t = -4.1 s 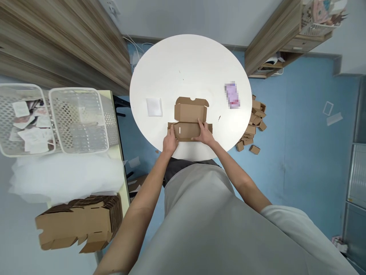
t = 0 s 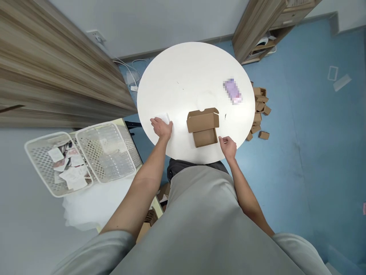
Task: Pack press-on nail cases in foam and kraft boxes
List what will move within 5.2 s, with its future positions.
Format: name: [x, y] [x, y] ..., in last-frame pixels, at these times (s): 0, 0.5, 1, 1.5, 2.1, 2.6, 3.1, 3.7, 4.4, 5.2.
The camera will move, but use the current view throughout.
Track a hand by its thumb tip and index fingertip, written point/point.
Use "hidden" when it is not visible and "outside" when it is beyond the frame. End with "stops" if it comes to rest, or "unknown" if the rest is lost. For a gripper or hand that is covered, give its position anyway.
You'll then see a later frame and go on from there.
kraft cardboard box: [204, 128] [204, 128] [204, 128] [204, 128] [204, 128] [204, 128] [204, 128] [204, 128] [206, 126] [210, 145]
white foam-wrapped packet: [164, 118] [163, 131] [197, 150] [207, 149] [211, 145] [211, 141] [207, 138] [205, 136] [204, 136] hidden
left hand: [171, 122]/[160, 117] [161, 134]/[161, 133] [195, 153]/[191, 150] [201, 147]/[202, 147] [206, 143]/[202, 143] [210, 143]/[205, 142] [206, 137]/[202, 137] [203, 136]/[202, 137] [193, 125]/[189, 120] [198, 153]/[195, 142]
right hand: [220, 136]/[221, 141] [206, 137]/[205, 140] [199, 145]/[204, 146] [213, 142]/[213, 144] [217, 140]/[215, 142] [212, 141]/[212, 142] [210, 136]/[213, 133] [209, 135]/[207, 135] [211, 120]/[212, 114] [221, 146]/[215, 138]

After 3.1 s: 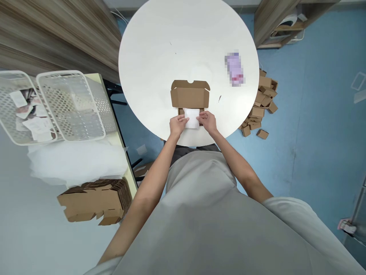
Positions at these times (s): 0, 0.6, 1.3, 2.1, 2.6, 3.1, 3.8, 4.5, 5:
kraft cardboard box: [190, 101] [190, 101] [191, 103] [192, 126] [193, 129] stops
left hand: [190, 118]/[187, 116] [190, 117]/[187, 117] [177, 100]/[175, 93] [179, 134]/[179, 121] [183, 142]/[183, 133] [184, 136]/[185, 132] [180, 127]/[181, 129] [184, 130]/[181, 125] [184, 128]/[179, 125]
right hand: [195, 117]/[199, 115] [196, 117]/[195, 117] [200, 99]/[204, 92] [206, 132]/[202, 122] [204, 138]/[204, 131] [206, 134]/[204, 130] [207, 123]/[208, 129] [206, 127]/[208, 131] [204, 127]/[208, 123]

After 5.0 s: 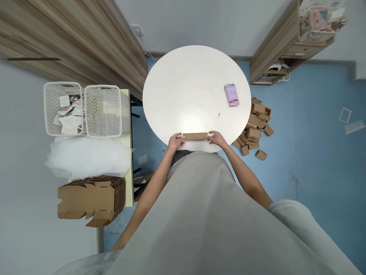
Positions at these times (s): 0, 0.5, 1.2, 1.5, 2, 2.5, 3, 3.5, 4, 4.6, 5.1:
kraft cardboard box: [196, 137] [194, 137] [205, 155] [225, 164] [256, 175] [286, 170] [295, 143] hidden hidden hidden hidden
left hand: [187, 135]/[183, 133] [185, 137]/[184, 134] [197, 161]/[193, 159] [215, 170]/[213, 166] [248, 179]/[244, 172] [278, 174]/[275, 170] [280, 171]/[279, 165] [275, 167]/[272, 162] [227, 171]/[227, 165] [168, 169]/[168, 164] [138, 152]/[138, 148]
right hand: [204, 136]/[208, 134] [205, 138]/[204, 133] [216, 160]/[216, 158] [238, 174]/[236, 170] [271, 184]/[267, 179] [299, 175]/[294, 174] [301, 170]/[295, 168] [285, 165]/[282, 165] [242, 171]/[236, 166] [180, 157]/[180, 155] [155, 137]/[159, 139]

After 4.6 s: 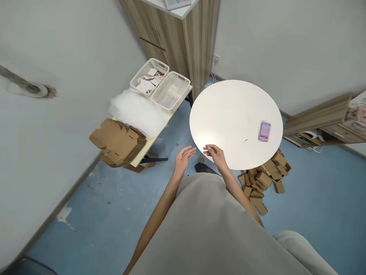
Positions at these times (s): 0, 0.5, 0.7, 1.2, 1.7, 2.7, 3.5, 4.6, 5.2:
clear plastic hinged case: hidden hidden hidden hidden [177, 89] [194, 107] [201, 109] [201, 106] [202, 105]
left hand: [191, 150]/[192, 148] [176, 126]/[176, 125] [174, 109]/[174, 108] [177, 91]/[182, 89] [178, 93]/[180, 92] [192, 103]/[190, 107] [199, 109]/[201, 106] [190, 107]/[199, 104] [191, 113]/[197, 103]
right hand: [207, 146]/[205, 147] [197, 123]/[196, 126] [198, 114]/[198, 118] [191, 105]/[192, 111] [190, 105]/[191, 111] [199, 105]/[201, 110] [198, 113]/[202, 109] [209, 102]/[205, 108] [208, 101]/[204, 111]

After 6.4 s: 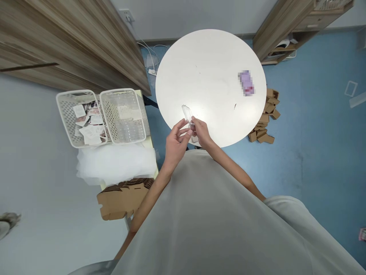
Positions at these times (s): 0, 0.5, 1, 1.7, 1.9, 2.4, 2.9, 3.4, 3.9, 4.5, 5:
clear plastic hinged case: [189, 122] [179, 123] [173, 126] [180, 118] [179, 116] stops
press-on nail card: hidden hidden hidden hidden hidden hidden hidden [94, 132] [85, 127] [126, 120] [169, 120]
left hand: [192, 131]/[186, 119] [173, 123]/[175, 123] [177, 126]/[179, 127] [177, 119]/[174, 114] [177, 118]/[174, 113] [164, 121]/[167, 115] [90, 137]/[90, 133] [98, 132]/[92, 128] [81, 131]/[82, 129] [118, 121]/[127, 121] [158, 113]/[168, 109]
right hand: [191, 112]/[191, 125] [177, 122]/[179, 121] [172, 133]/[172, 129] [184, 118]/[184, 118] [184, 118]/[183, 117] [178, 114]/[179, 114] [118, 127]/[121, 127] [90, 130]/[91, 131] [97, 130]/[98, 131] [127, 118]/[133, 119] [172, 128]/[171, 126]

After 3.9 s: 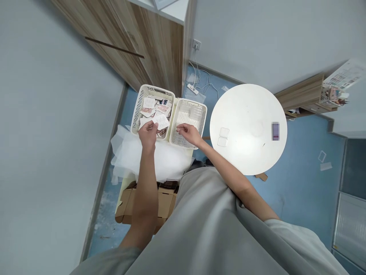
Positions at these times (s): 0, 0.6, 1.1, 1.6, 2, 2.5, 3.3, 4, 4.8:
press-on nail card: [161, 121] [217, 133] [246, 144] [258, 150] [261, 152] [256, 154] [257, 153] [246, 148] [222, 141]
left hand: [158, 123]/[156, 121] [214, 132]/[210, 132] [246, 138]/[245, 135] [267, 148]/[259, 145] [259, 150]/[251, 148] [256, 154]/[247, 150] [254, 153]/[247, 153] [248, 150]/[242, 150] [218, 141]/[217, 139]
right hand: [178, 129]/[176, 129] [226, 134]/[220, 133] [247, 151]/[242, 148] [254, 154]/[259, 142] [263, 159]/[261, 144] [254, 160]/[259, 147] [253, 159]/[257, 145] [249, 149]/[243, 151] [223, 142]/[224, 144]

